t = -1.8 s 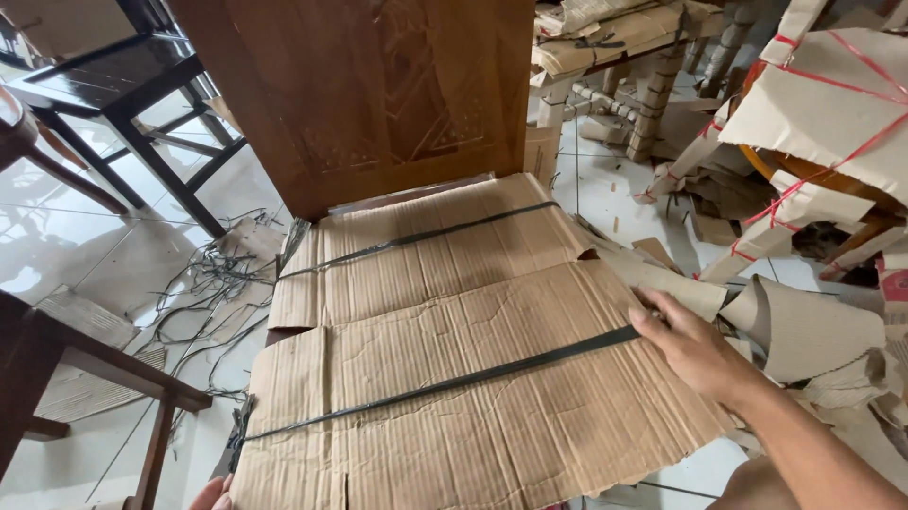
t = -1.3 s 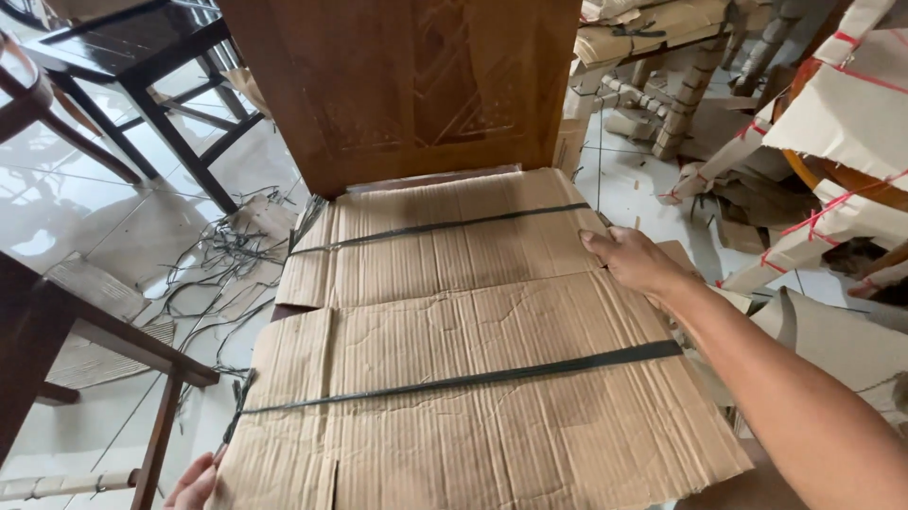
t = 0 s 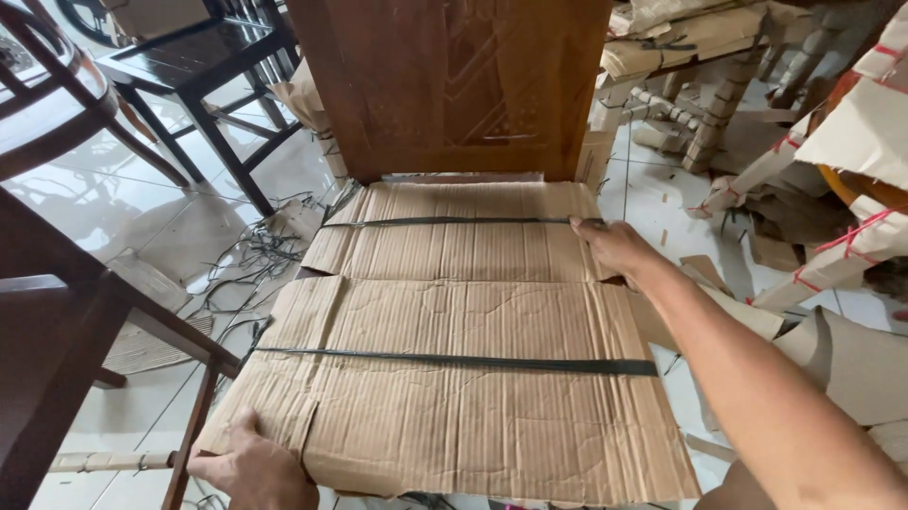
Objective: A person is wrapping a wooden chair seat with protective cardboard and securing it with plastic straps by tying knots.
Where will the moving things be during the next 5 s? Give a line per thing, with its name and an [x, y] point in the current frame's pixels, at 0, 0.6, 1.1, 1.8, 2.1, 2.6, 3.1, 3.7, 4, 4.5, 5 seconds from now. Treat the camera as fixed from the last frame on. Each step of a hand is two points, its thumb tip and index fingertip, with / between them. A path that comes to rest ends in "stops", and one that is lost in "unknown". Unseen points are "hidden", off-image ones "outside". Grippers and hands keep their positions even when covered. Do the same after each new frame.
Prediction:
wooden chair with cardboard-wrapped seat: [457, 258] [540, 270] [515, 261] [517, 262] [517, 256] stops
black plastic strap: hidden hidden outside outside outside outside [531, 413] [577, 417] [504, 403] [511, 371] [537, 371]
left hand: [239, 417]/[213, 442] [340, 323]/[309, 346] [385, 383]/[397, 398] outside outside outside [480, 469]/[447, 432] [439, 498]/outside [320, 490]/[339, 505] outside outside
right hand: [575, 221]/[588, 259] [683, 276]/[690, 306] [673, 270]/[664, 282] [639, 280]/[629, 284] [649, 282]/[647, 289] outside/[467, 488] [637, 352]/[622, 381] [720, 312]/[710, 320] [676, 324]/[678, 327] [635, 269]/[623, 261] [642, 270]/[642, 267]

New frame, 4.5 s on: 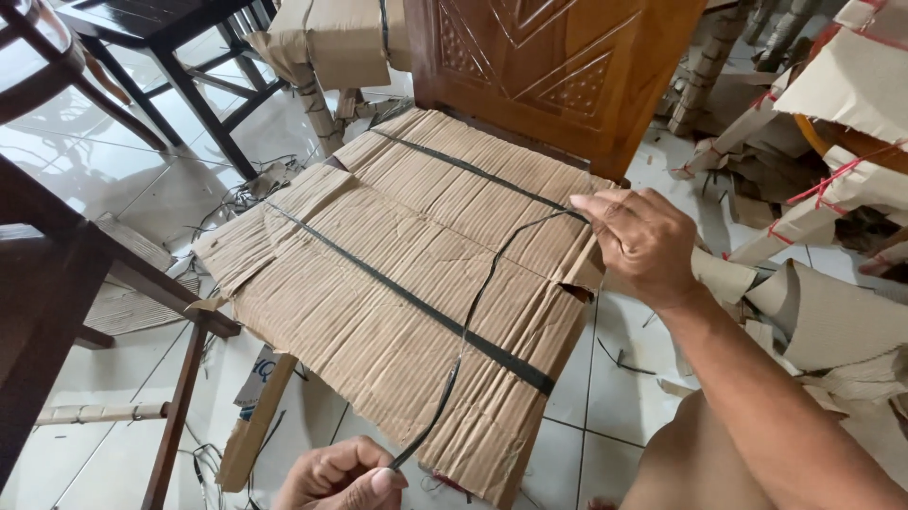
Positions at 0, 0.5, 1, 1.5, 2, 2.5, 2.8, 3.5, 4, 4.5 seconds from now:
wooden chair with cardboard-wrapped seat: [460, 203] [460, 203] [460, 203] [461, 209] [388, 216] [392, 225] [397, 245] stops
black plastic strap: [471, 315] [498, 314] [511, 297] [496, 281] [392, 280] [380, 287] [382, 302] [377, 304] [375, 303] [385, 306]
left hand: [385, 471]/[395, 484] [399, 467]/[404, 477] [438, 443]/[431, 490] [395, 430]/[398, 438] [231, 394]/[226, 392] [218, 380]/[223, 394] [202, 368]/[202, 394] [180, 379]/[189, 393] [177, 385]/[179, 397] [175, 390]/[164, 401]
right hand: [589, 205]/[577, 198] [596, 209]/[597, 207] [591, 197]/[585, 176] [641, 235]/[631, 226] [587, 276]/[572, 232] [534, 283]/[527, 240] [566, 323]/[540, 281] [558, 238]/[540, 232] [552, 232]/[538, 233] [578, 232]/[571, 232]

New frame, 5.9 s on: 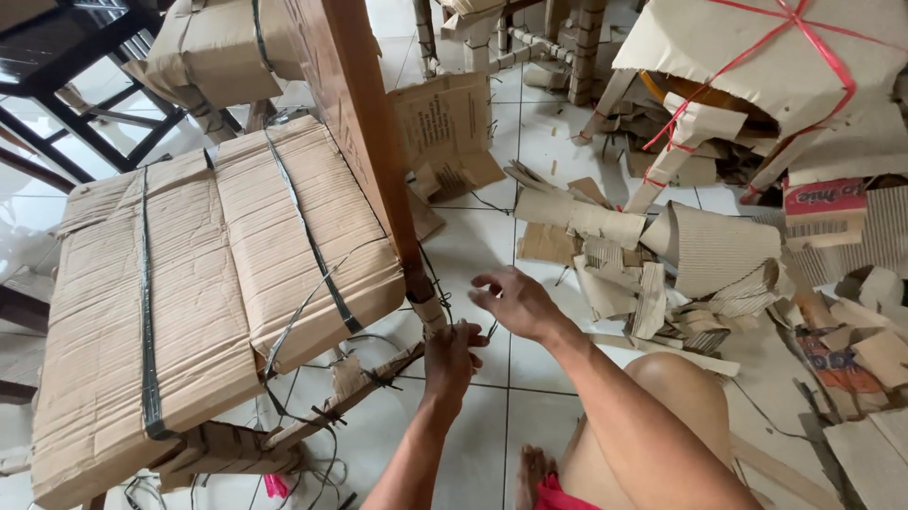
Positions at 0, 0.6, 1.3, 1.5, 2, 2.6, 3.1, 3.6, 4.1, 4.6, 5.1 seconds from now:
black plastic strap: [312, 295] [323, 286] [326, 300] [329, 296] [331, 293] [341, 301] stops
left hand: [462, 322]/[479, 332] [433, 344]/[441, 346] [398, 353]/[408, 348] [397, 354]/[405, 350] [392, 345]/[381, 340] [410, 317]/[411, 315] [410, 312]/[412, 321] [417, 321]/[422, 319] [415, 319]/[417, 316] [410, 317]/[413, 316] [403, 333]/[410, 334]
right hand: [474, 290]/[476, 290] [472, 235]/[471, 243] [469, 212]/[463, 214] [453, 223]/[448, 229] [425, 257]/[428, 262] [420, 258]/[421, 263] [420, 256]/[422, 262] [411, 265]/[411, 273] [410, 262]/[411, 276] [412, 261]/[411, 276] [437, 264]/[437, 275]

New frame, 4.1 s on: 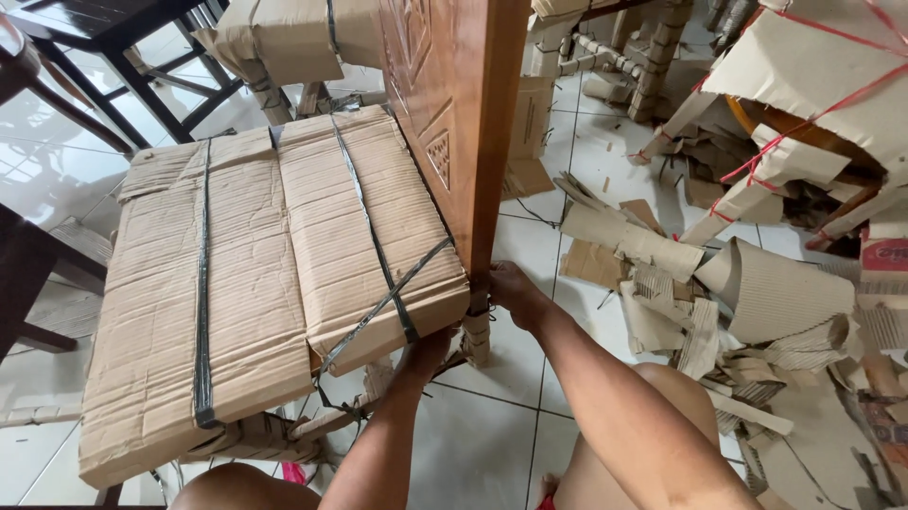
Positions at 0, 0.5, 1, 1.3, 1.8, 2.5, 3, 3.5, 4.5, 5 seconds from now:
black plastic strap: [392, 295] [392, 294] [390, 291] [396, 309] [437, 328] [431, 337] [442, 329] [428, 331] [428, 318] [421, 325]
left hand: [455, 324]/[456, 320] [452, 321]/[454, 320] [444, 336]/[450, 338] [400, 404]/[410, 397] [324, 437]/[327, 429] [174, 445]/[188, 439] [217, 424]/[228, 418] [201, 425]/[210, 414] [178, 422]/[192, 421] [147, 432]/[166, 426]
right hand: [462, 266]/[460, 281] [463, 265]/[458, 280] [488, 272]/[484, 282] [452, 338]/[455, 334] [361, 412]/[359, 410] [307, 393]/[324, 409] [283, 395]/[301, 402] [258, 410]/[273, 411] [394, 339]/[405, 329] [402, 337]/[406, 335]

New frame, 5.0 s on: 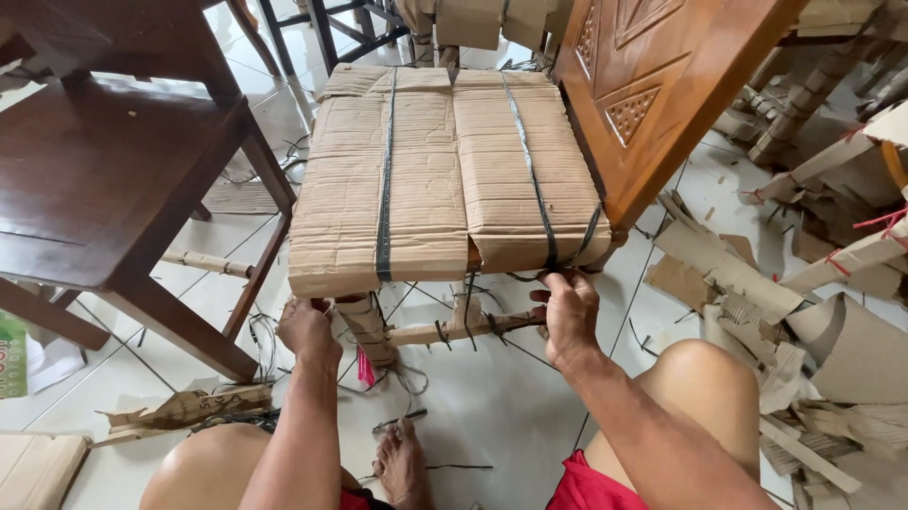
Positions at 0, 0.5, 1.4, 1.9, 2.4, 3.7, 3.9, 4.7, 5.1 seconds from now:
wooden chair with cardboard-wrapped seat: [497, 163] [497, 163] [497, 163] [497, 163] [497, 163] [489, 156] [488, 154] [608, 167] [668, 176]
black plastic strap: [553, 269] [556, 244] [470, 189] [449, 152] [443, 172] [427, 190] [426, 188] [647, 232] [721, 249]
left hand: [299, 293]/[313, 294] [242, 283]/[269, 284] [277, 147]/[302, 167] [336, 137]/[353, 161] [411, 210]/[387, 199] [363, 182]/[349, 212] [366, 181]/[350, 209] [609, 250]/[594, 286] [697, 271]/[680, 304]
right hand: [545, 270]/[545, 271] [535, 273]/[521, 264] [441, 202]/[421, 207] [413, 157]/[394, 161] [397, 170]/[382, 171] [307, 298]/[313, 303] [323, 261]/[327, 269] [596, 413]/[566, 387] [770, 464]/[745, 449]

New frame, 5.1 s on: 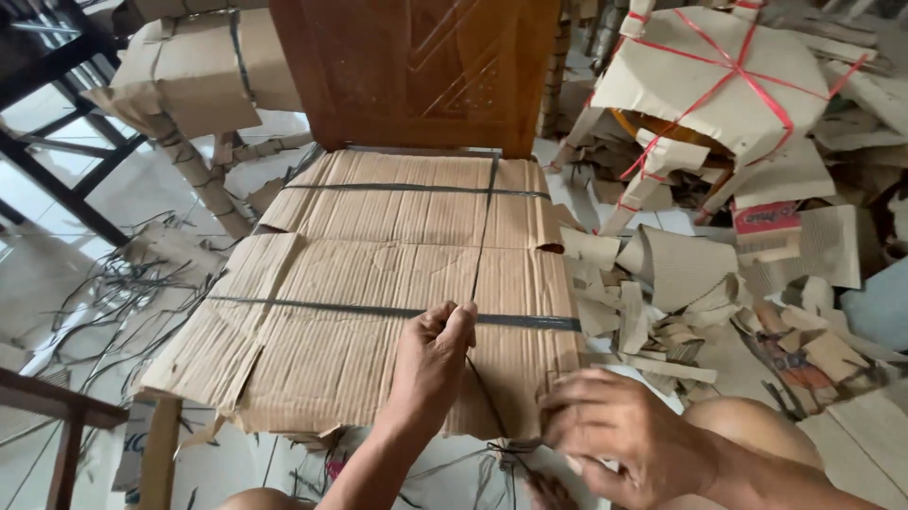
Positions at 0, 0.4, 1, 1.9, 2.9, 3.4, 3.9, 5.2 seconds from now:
black plastic strap: [475, 280] [500, 270] [512, 287] [539, 284] [503, 290] [504, 299] [491, 302] [492, 301]
left hand: [467, 307]/[465, 346] [494, 317]/[486, 357] [491, 284]/[505, 285] [497, 380]/[503, 404] [501, 375]/[515, 367] [499, 380]/[514, 367] [491, 359]/[510, 350] [474, 379]/[495, 311]
right hand: [581, 462]/[561, 458] [501, 312]/[488, 294] [523, 385]/[508, 392] [549, 342]/[531, 317] [528, 367]/[507, 320] [516, 348]/[511, 346] [516, 361]/[530, 361] [538, 397]/[558, 401]

